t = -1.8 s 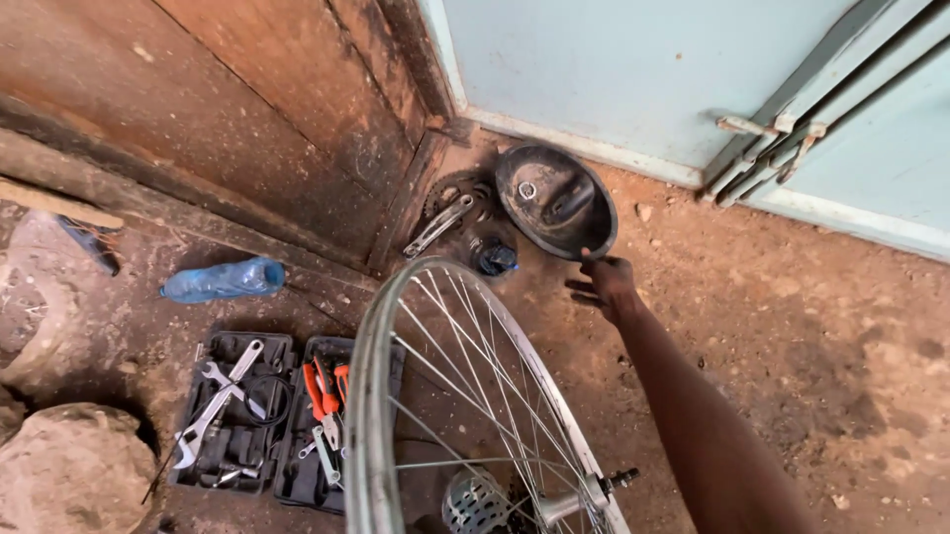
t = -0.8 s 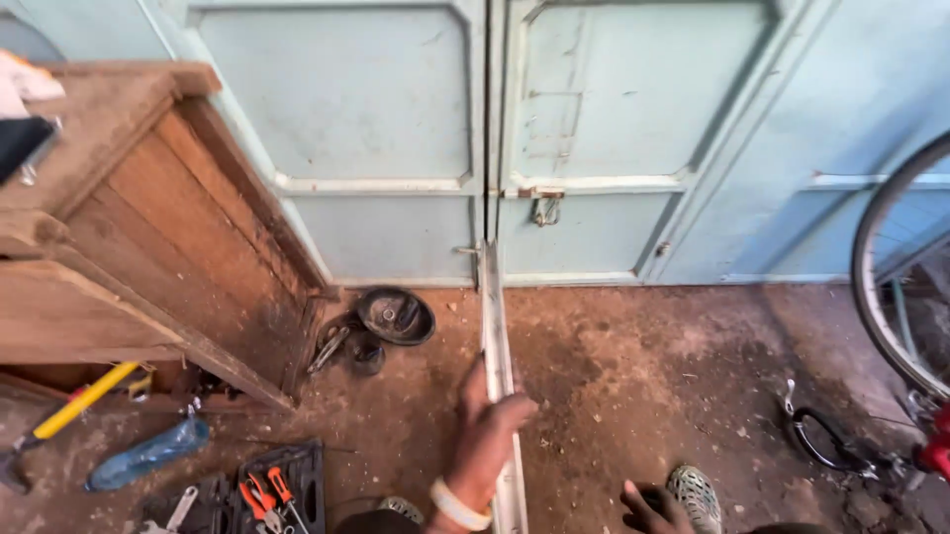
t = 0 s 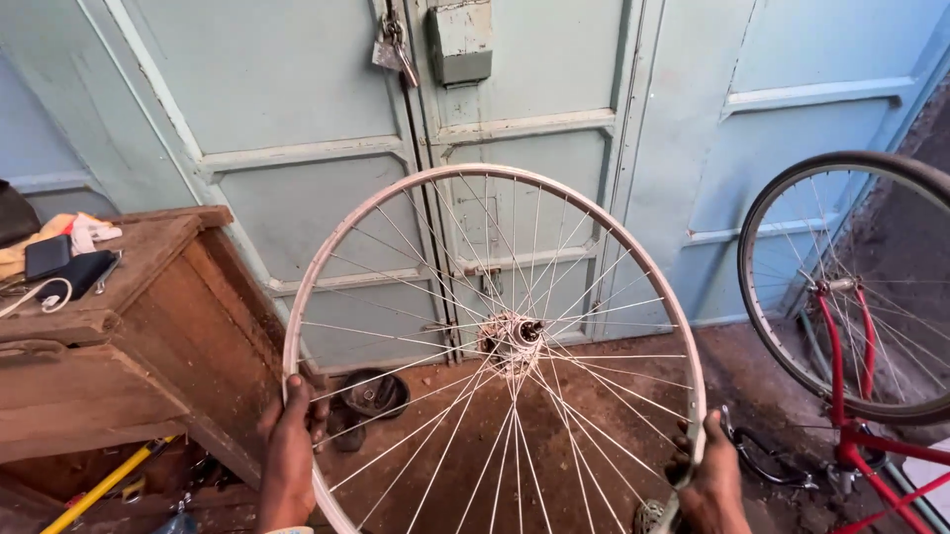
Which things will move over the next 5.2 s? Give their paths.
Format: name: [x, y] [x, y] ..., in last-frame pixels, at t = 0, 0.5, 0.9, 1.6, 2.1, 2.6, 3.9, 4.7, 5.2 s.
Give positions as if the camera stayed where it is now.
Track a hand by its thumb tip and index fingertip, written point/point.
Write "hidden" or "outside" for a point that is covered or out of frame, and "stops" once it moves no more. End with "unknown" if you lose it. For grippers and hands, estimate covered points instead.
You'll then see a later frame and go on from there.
silver spoked bicycle wheel without tire: [505, 349] [552, 370] [599, 375] [563, 350] [542, 433] [535, 418] [583, 366] [583, 293] [547, 360]
left hand: [294, 378]/[317, 400] [334, 392]/[340, 384] [354, 350]/[347, 358] [387, 244]/[385, 253] [598, 288]/[574, 253] [564, 229]/[543, 250] [506, 370]/[513, 373] [498, 281]/[502, 293] [497, 356]/[486, 377]
right hand: [717, 409]/[683, 423] [793, 386]/[778, 382] [907, 384]/[882, 379] [733, 454]/[707, 451] [633, 350]/[606, 360] [584, 389]/[580, 434] [658, 346]/[640, 385] [610, 291]/[587, 291] [573, 346]/[556, 362]

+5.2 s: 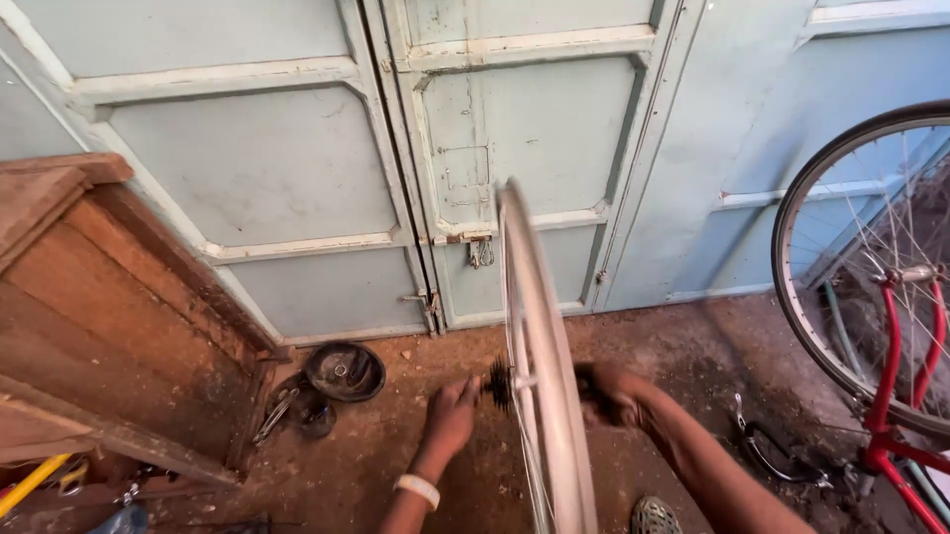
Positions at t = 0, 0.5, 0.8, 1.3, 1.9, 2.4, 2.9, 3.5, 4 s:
silver spoked bicycle wheel without tire: [542, 383] [549, 414] [548, 403] [543, 399] [564, 413] [560, 405] [563, 403] [545, 441] [538, 467]
left hand: [476, 376]/[462, 405] [486, 407]/[480, 432] [494, 401]/[493, 427] [495, 397]/[495, 421] [497, 389]/[494, 413] [497, 392]/[500, 415] [499, 397]/[490, 419] [490, 446]/[485, 462] [487, 478]/[483, 485]
right hand: [577, 365]/[553, 381] [574, 401]/[564, 428] [584, 385]/[569, 422] [581, 392]/[585, 415] [606, 438]/[603, 454] [589, 422]/[596, 439] [578, 405]/[590, 417] [561, 436]/[566, 450] [560, 460]/[555, 477]

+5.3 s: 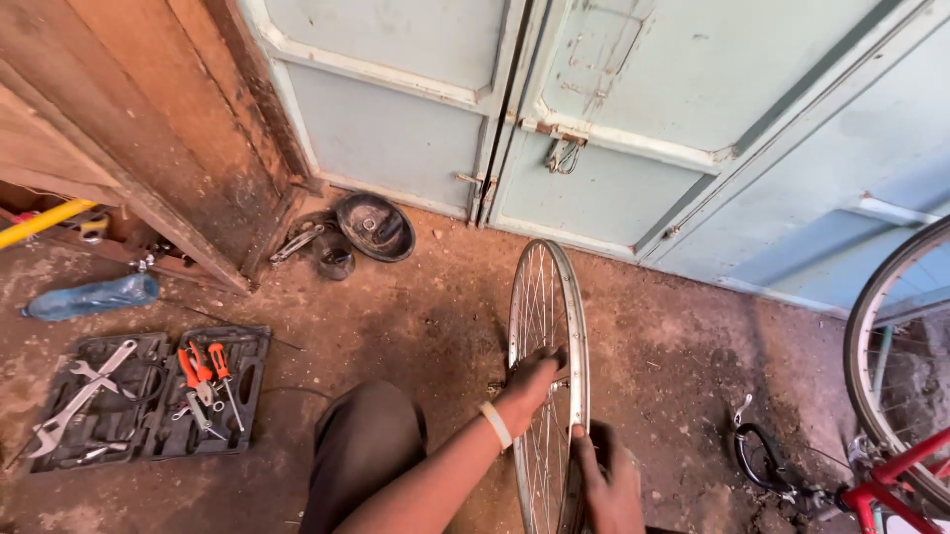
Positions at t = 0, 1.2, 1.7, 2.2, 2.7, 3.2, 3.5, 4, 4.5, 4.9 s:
silver spoked bicycle wheel without tire: [549, 389] [539, 440] [559, 426] [553, 411] [552, 406] [553, 427] [565, 489] [560, 475] [578, 462] [568, 442]
left hand: [556, 366]/[567, 366] outside/[537, 467] [564, 515]/[539, 456] [525, 505]/[531, 466] [535, 495]/[538, 457] [577, 513]/[554, 483] [583, 532]/[570, 475] [555, 519]/[577, 490] [547, 504]/[547, 468] [557, 506]/[559, 479]
right hand: [578, 432]/[575, 424] outside outside outside outside outside outside/[556, 524] outside/[578, 521] [602, 506]/[614, 500] [586, 466]/[597, 460]

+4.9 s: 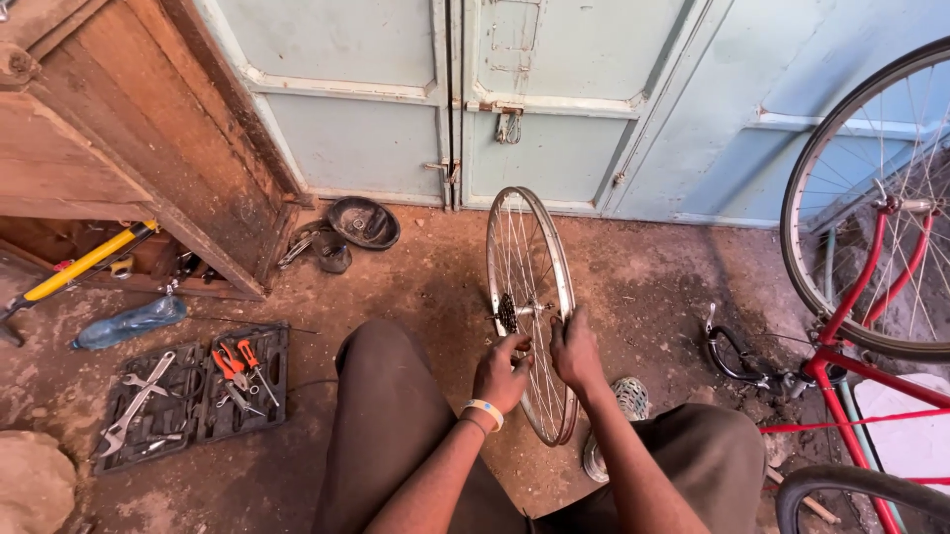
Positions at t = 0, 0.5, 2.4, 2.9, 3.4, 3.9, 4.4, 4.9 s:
silver spoked bicycle wheel without tire: [531, 311] [527, 301] hidden hidden hidden [534, 210] [528, 205] [517, 184]
small round metal spoke wrench: [359, 223] [359, 223] hidden [368, 196] [466, 143] [532, 139] [525, 123] [514, 113]
left hand: [532, 359]/[530, 341] [535, 354]/[534, 337] [379, 236]/[371, 235] [383, 227]/[374, 222] [472, 178]/[471, 174] [528, 187]/[529, 180] [517, 173]/[519, 170] [515, 161]/[518, 161]

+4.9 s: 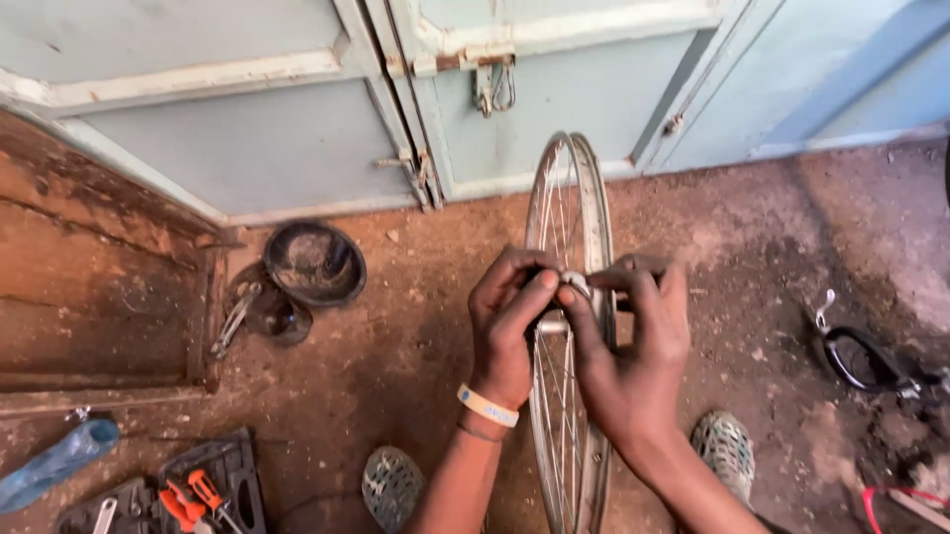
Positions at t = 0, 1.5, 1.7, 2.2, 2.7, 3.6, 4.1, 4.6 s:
silver spoked bicycle wheel without tire: [568, 334] [597, 350] [606, 356] [582, 342] [566, 338] [589, 340] [550, 338] [611, 339]
small round metal spoke wrench: [574, 283] [605, 353] [606, 356] [598, 356] [589, 349] [585, 334] [619, 338] [643, 324]
left hand: [553, 271]/[559, 265] [598, 266]/[605, 259] [616, 273]/[619, 266] [571, 256]/[581, 241] [483, 227]/[534, 214] [555, 239]/[582, 231] [506, 240]/[532, 227] [613, 273]/[618, 281]
right hand: [571, 283]/[595, 277] [617, 367]/[601, 356] [614, 363]/[600, 357] [604, 365]/[593, 356] [609, 351]/[586, 348] [597, 356]/[588, 341] [637, 333]/[612, 345] [643, 326]/[617, 345]

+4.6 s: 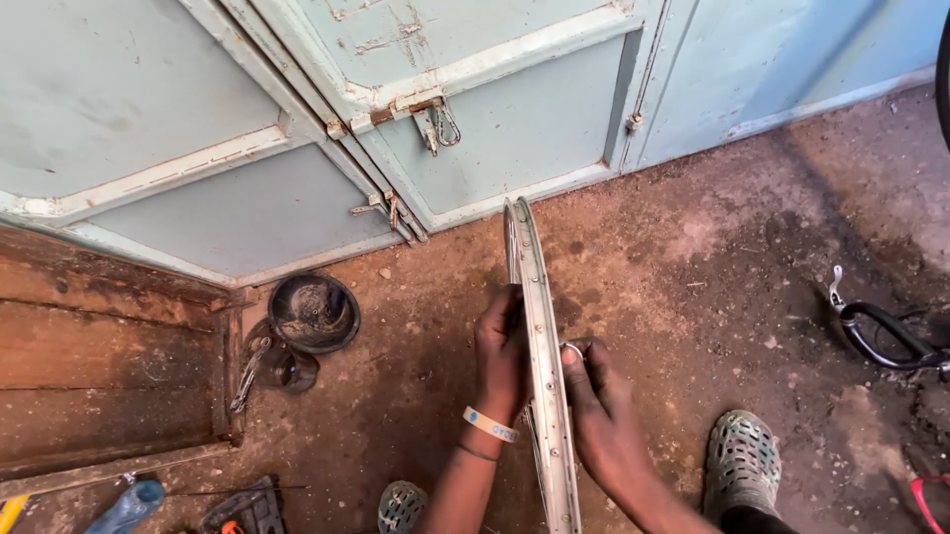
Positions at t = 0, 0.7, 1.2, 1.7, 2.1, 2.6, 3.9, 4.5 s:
silver spoked bicycle wheel without tire: [542, 371] [564, 383] [557, 385] [580, 389] [580, 393] [553, 409] [489, 411] [508, 403]
small round metal spoke wrench: [572, 352] [578, 350] [582, 348] hidden hidden hidden [536, 318] [524, 320]
left hand: [536, 304]/[542, 312] [574, 342]/[579, 318] [549, 332]/[538, 315] [571, 365]/[559, 351] [563, 417]/[557, 366] [523, 356]/[507, 316] [514, 355]/[494, 302] [539, 325]/[531, 300]
right hand: [569, 355]/[550, 375] [597, 341]/[592, 331] [595, 356]/[584, 355] [602, 336]/[599, 319] [587, 339]/[572, 340] [547, 373]/[535, 340] [521, 320]/[524, 313] [517, 332]/[514, 318]

